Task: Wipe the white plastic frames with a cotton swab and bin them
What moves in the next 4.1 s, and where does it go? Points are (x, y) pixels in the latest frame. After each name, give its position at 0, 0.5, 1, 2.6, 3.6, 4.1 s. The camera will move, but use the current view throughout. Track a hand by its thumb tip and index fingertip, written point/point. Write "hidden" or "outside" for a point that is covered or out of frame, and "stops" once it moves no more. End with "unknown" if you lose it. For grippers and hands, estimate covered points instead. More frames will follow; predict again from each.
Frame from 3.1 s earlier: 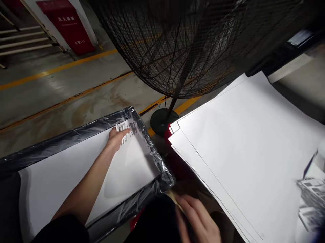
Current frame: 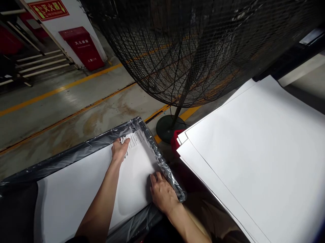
stack of white plastic frames: hidden hidden hidden (108, 157) (100, 159) (96, 160)

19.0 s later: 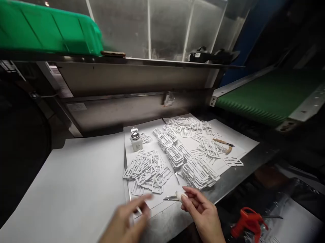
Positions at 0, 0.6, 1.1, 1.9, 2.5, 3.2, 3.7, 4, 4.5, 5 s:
white cotton swab: (180, 195) (165, 188) (165, 173) (164, 173) (163, 175) (154, 195) (153, 193) (156, 190) (150, 202) (150, 195)
single white plastic frame: hidden hidden (141, 179) (149, 183) (150, 184) (149, 182) (148, 180) (148, 180) (146, 173) (148, 173)
right hand: (184, 197)/(182, 189) (167, 187)/(167, 186) (166, 175)/(166, 171) (165, 174)/(163, 171) (164, 179)/(162, 174) (157, 200)/(153, 192) (155, 200)/(151, 192) (159, 196)/(155, 188) (151, 196)/(150, 203) (151, 189)/(149, 197)

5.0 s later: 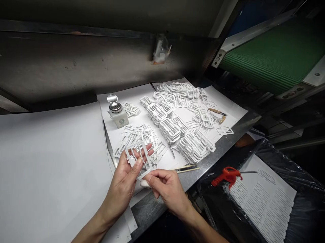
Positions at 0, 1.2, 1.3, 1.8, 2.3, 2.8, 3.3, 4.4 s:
white cotton swab: (145, 183) (160, 189) (165, 181) (167, 174) (164, 167) (142, 153) (144, 181) (164, 170)
single white plastic frame: (141, 160) (137, 162) (138, 161) (140, 163) (142, 164) (143, 167) (143, 164) (143, 171)
left hand: (143, 157)/(142, 151) (128, 148)/(141, 146) (130, 149)/(141, 147) (134, 152)/(146, 148) (135, 155)/(146, 149) (138, 154)/(148, 150) (137, 154)/(147, 151) (139, 154)/(154, 156)
right hand: (146, 176)/(144, 184) (161, 182)/(157, 177) (167, 177)/(163, 165) (171, 172)/(166, 166) (164, 172)/(163, 161) (142, 157)/(140, 151) (149, 188)/(142, 180) (164, 176)/(163, 168)

